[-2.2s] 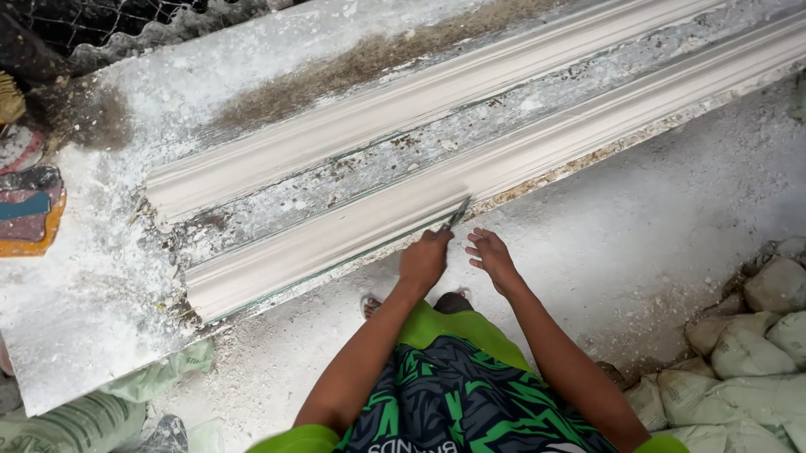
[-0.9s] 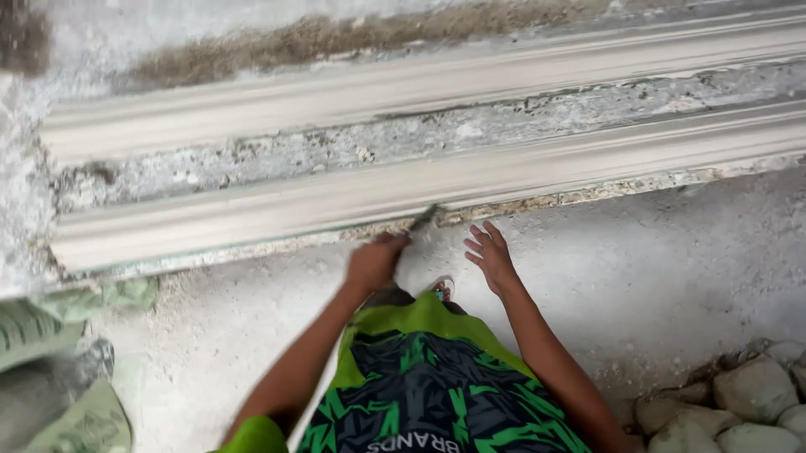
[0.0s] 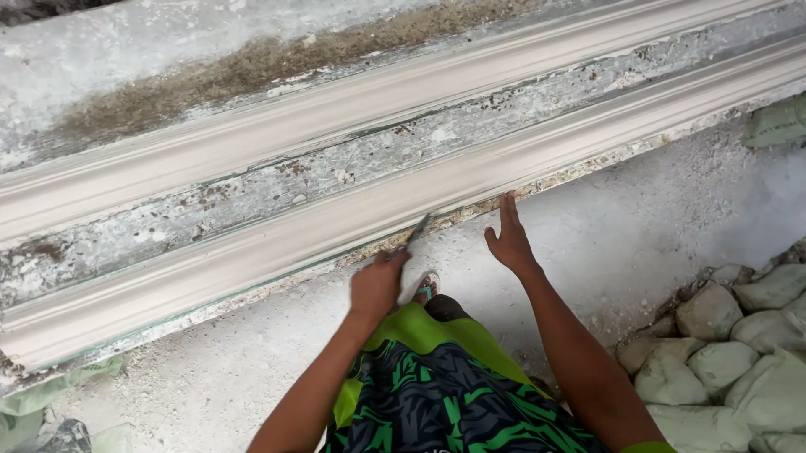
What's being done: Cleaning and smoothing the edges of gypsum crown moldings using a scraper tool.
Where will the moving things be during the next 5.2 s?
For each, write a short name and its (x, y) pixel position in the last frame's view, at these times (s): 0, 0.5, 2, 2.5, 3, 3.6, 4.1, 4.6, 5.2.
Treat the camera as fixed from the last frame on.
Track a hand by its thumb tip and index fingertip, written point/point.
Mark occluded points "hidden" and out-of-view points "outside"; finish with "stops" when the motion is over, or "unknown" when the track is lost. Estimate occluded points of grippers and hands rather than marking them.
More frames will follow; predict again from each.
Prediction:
metal scraper with purple and yellow handle: (413, 234) (464, 217) (623, 167) (554, 193) (704, 134) (694, 129) (697, 126) (686, 133) (708, 125)
left hand: (406, 276)/(413, 255) (446, 251)/(456, 241) (611, 199)/(619, 187) (549, 223)/(555, 211) (688, 165)/(691, 156) (681, 167)/(684, 151) (689, 161)/(686, 146) (689, 171)/(687, 148) (723, 161)/(711, 140)
right hand: (488, 228)/(507, 191) (496, 231)/(503, 194) (640, 172)/(656, 144) (642, 205)/(653, 183) (723, 144)/(742, 118) (740, 126)/(763, 91) (744, 127)/(765, 88) (755, 125)/(765, 88) (763, 120)/(786, 82)

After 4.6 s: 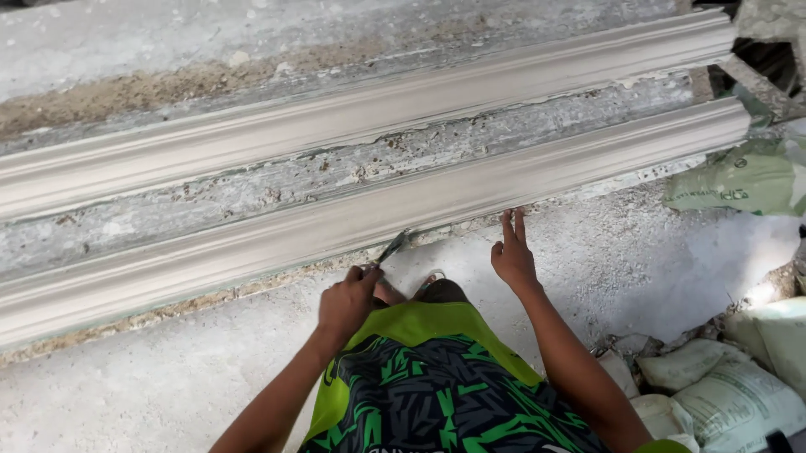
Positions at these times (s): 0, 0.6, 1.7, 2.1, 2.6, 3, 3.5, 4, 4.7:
metal scraper with purple and yellow handle: (387, 253) (408, 248) (466, 233) (540, 225) (571, 217) (526, 225) (532, 220) (591, 201) (685, 187)
left hand: (381, 295)/(383, 271) (414, 290)/(408, 265) (469, 263)/(472, 250) (532, 252)/(533, 242) (554, 248)/(560, 237) (517, 260)/(524, 243) (523, 253)/(532, 236) (576, 227)/(580, 220) (674, 217)/(675, 207)
right hand: (499, 244)/(511, 208) (504, 241)/(527, 206) (599, 223)/(621, 189) (616, 217)/(640, 180) (616, 225)/(625, 190) (612, 221)/(616, 186) (603, 218)/(611, 183) (612, 216)/(614, 188) (711, 213)/(700, 198)

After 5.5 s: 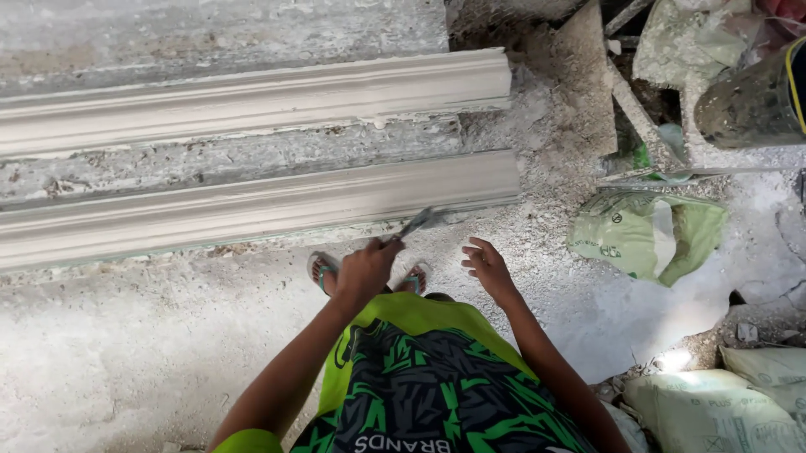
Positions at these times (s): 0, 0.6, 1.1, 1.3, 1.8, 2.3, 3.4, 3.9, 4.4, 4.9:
metal scraper with purple and yellow handle: (408, 228) (441, 220) (459, 215) (484, 217) (501, 223) (445, 159) (452, 138) (339, 275) (136, 430) outside
long white gypsum crown molding: (139, 224) (139, 224) (139, 224) (139, 224) (139, 224) (210, 225) (95, 215) outside stops
left hand: (398, 258)/(408, 244) (434, 247)/(443, 237) (451, 245)/(460, 234) (470, 242)/(476, 233) (486, 236)/(496, 224) (436, 167)/(434, 153) (433, 151)/(433, 137) (339, 296)/(329, 284) (158, 449)/(150, 440) outside
right hand: (472, 253)/(470, 240) (472, 254)/(470, 241) (494, 266)/(491, 255) (503, 269)/(500, 257) (503, 263)/(497, 254) (533, 207)/(509, 189) (513, 208)/(509, 216) unknown

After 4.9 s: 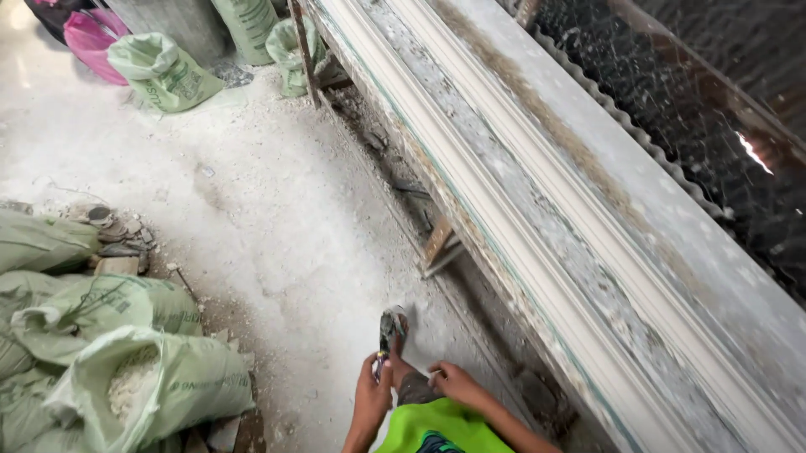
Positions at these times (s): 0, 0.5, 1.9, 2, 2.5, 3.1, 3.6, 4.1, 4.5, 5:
metal scraper with purple and yellow handle: (383, 350) (321, 197) outside outside outside outside outside stops
left hand: (388, 361)/(379, 353) (317, 206)/(328, 213) outside outside outside outside outside outside stops
right hand: (436, 374)/(430, 369) (378, 202)/(378, 206) (404, 23)/(408, 25) (404, 17)/(407, 20) outside/(388, 2) outside outside outside outside outside

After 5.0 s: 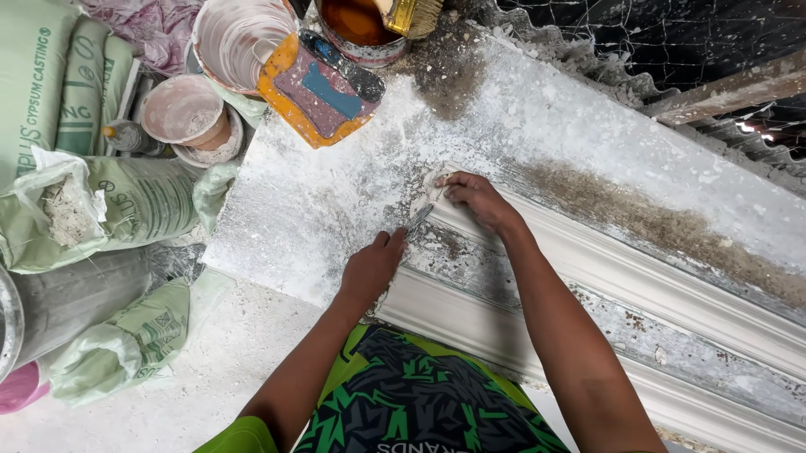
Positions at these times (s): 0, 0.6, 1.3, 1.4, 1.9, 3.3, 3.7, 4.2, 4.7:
metal scraper with purple and yellow handle: (414, 223) (426, 195) (427, 197) (429, 195) (415, 203) (498, 165) (548, 208) (477, 161) (502, 203)
left hand: (405, 248)/(403, 228) (410, 212)/(409, 214) (417, 217)/(412, 215) (420, 209)/(413, 209) (407, 217)/(405, 206) (491, 171)/(483, 176) (528, 213)/(534, 193) (461, 174)/(462, 166) (512, 170)/(512, 179)
right hand: (449, 195)/(443, 188) (449, 179)/(450, 167) (447, 182)/(450, 177) (448, 181)/(452, 177) (462, 189)/(464, 187) (516, 217)/(536, 179) (565, 220)/(563, 199) (496, 177)/(485, 163) (502, 246)/(513, 215)

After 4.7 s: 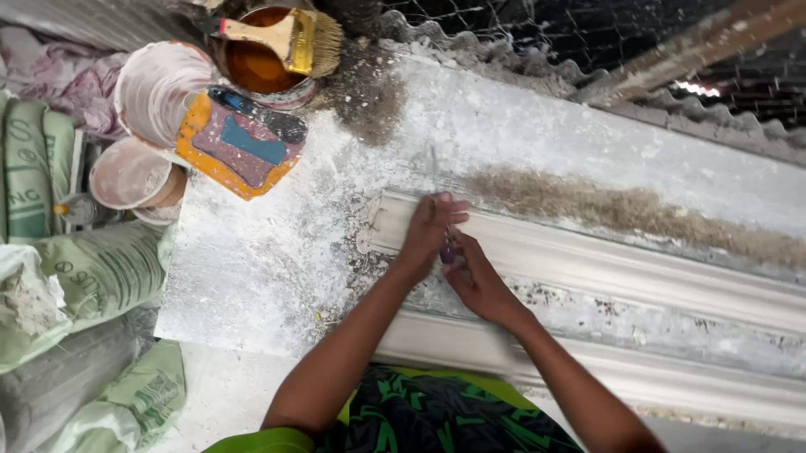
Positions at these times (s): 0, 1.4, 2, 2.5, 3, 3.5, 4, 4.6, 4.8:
metal scraper with purple and yellow handle: (443, 226) (742, 297) outside outside outside outside outside outside outside
left hand: (442, 193)/(449, 199) (741, 295)/(729, 281) outside outside outside outside outside outside outside
right hand: (453, 269)/(458, 235) (612, 376)/(636, 352) outside outside outside outside outside outside outside

